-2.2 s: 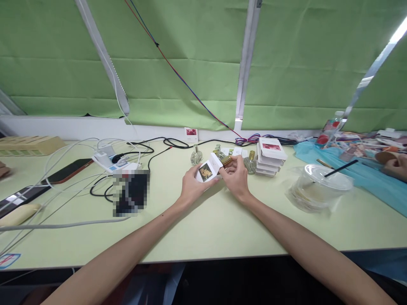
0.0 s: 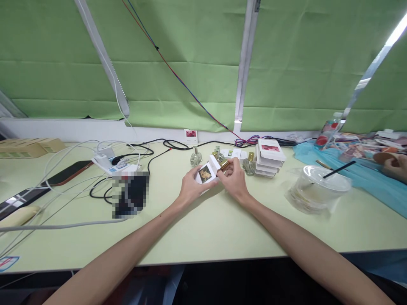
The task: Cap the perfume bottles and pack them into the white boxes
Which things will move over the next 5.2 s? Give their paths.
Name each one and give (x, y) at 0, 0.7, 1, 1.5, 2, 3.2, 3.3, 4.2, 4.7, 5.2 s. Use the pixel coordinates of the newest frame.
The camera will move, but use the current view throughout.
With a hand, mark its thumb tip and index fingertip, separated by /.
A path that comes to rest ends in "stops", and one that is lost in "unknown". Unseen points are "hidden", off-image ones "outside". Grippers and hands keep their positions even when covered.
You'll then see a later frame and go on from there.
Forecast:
right hand: (218, 170)/(226, 165) (218, 169)/(225, 165) (224, 161)/(226, 165) (224, 162)/(223, 165) (224, 162)/(224, 166) (221, 163)/(224, 167) (221, 163)/(224, 167) (220, 164)/(222, 168) (219, 166)/(222, 170) (217, 167)/(222, 171)

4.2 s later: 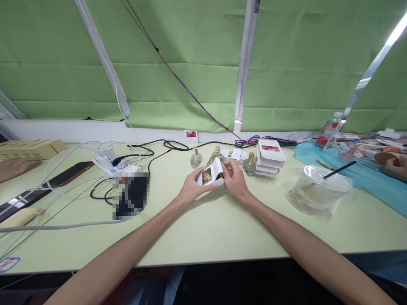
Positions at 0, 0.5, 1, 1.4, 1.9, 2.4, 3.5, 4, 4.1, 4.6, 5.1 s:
right hand: (220, 165)/(223, 169) (219, 167)/(222, 171) (218, 167)/(222, 171) (217, 167)/(223, 171) (216, 169)/(222, 174) (215, 170)/(222, 174) (215, 173)/(218, 175) (215, 173)/(214, 175) (215, 174)/(213, 175) (215, 176)/(215, 180) (216, 172)/(215, 177)

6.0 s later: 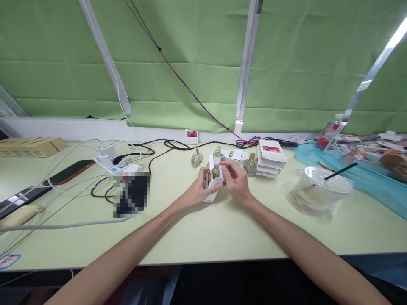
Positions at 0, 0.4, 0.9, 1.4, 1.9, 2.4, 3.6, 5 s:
left hand: (220, 185)/(214, 170) (219, 183)/(211, 168) (221, 186)/(214, 171) (223, 186)/(215, 171) (212, 175)/(203, 153) (211, 170)/(210, 159) (214, 177)/(208, 160) (215, 177)/(210, 159)
right hand: (222, 167)/(218, 167) (226, 166)/(222, 163) (223, 165)/(218, 163) (223, 165)/(218, 161) (224, 165)/(217, 162) (222, 166)/(215, 163) (215, 171)/(216, 165) (214, 172)/(216, 167)

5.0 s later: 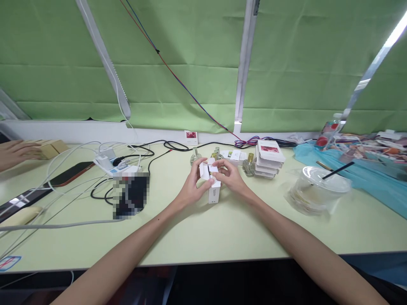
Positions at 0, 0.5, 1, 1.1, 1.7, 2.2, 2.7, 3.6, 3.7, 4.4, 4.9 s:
left hand: (213, 178)/(208, 160) (216, 185)/(209, 160) (215, 179)/(208, 161) (214, 178)/(208, 161) (212, 175)/(209, 162) (209, 174)/(208, 166) (206, 175)/(207, 169) (200, 177)/(206, 170) (200, 177)/(206, 170) (204, 176)/(201, 159) (206, 175)/(205, 167)
right hand: (212, 173)/(214, 168) (211, 173)/(215, 166) (209, 174)/(214, 166) (209, 173)/(214, 166) (211, 169)/(210, 168) (212, 170)/(207, 168) (211, 171)/(210, 166) (199, 196)/(203, 163) stops

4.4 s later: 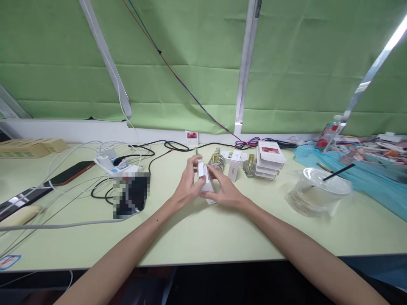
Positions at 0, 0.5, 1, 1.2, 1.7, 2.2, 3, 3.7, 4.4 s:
left hand: (205, 176)/(203, 159) (207, 175)/(206, 167) (208, 178)/(210, 169) (207, 178)/(209, 169) (206, 178)/(208, 170) (204, 178)/(208, 170) (207, 178)/(209, 167) (208, 178)/(212, 166) (209, 178)/(212, 165)

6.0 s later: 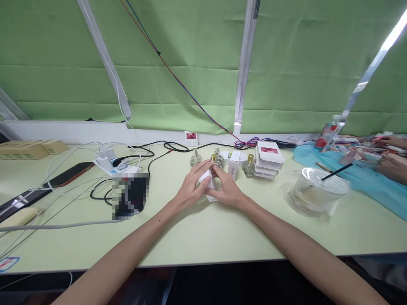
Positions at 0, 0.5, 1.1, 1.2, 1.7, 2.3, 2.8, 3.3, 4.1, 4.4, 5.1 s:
white perfume box with a dark yellow picture: (209, 183) (209, 183) (209, 183) (209, 183) (209, 183) (209, 183) (208, 182) (209, 183) (210, 181) (212, 178) (216, 175)
left hand: (210, 177)/(215, 163) (208, 175)/(215, 163) (209, 174)/(215, 163) (209, 174)/(215, 163) (209, 175)/(216, 163) (211, 175)/(217, 165) (212, 175)/(212, 162) (212, 176)/(215, 164) (205, 171)/(215, 165) (204, 169)/(213, 164) (210, 176)/(215, 165)

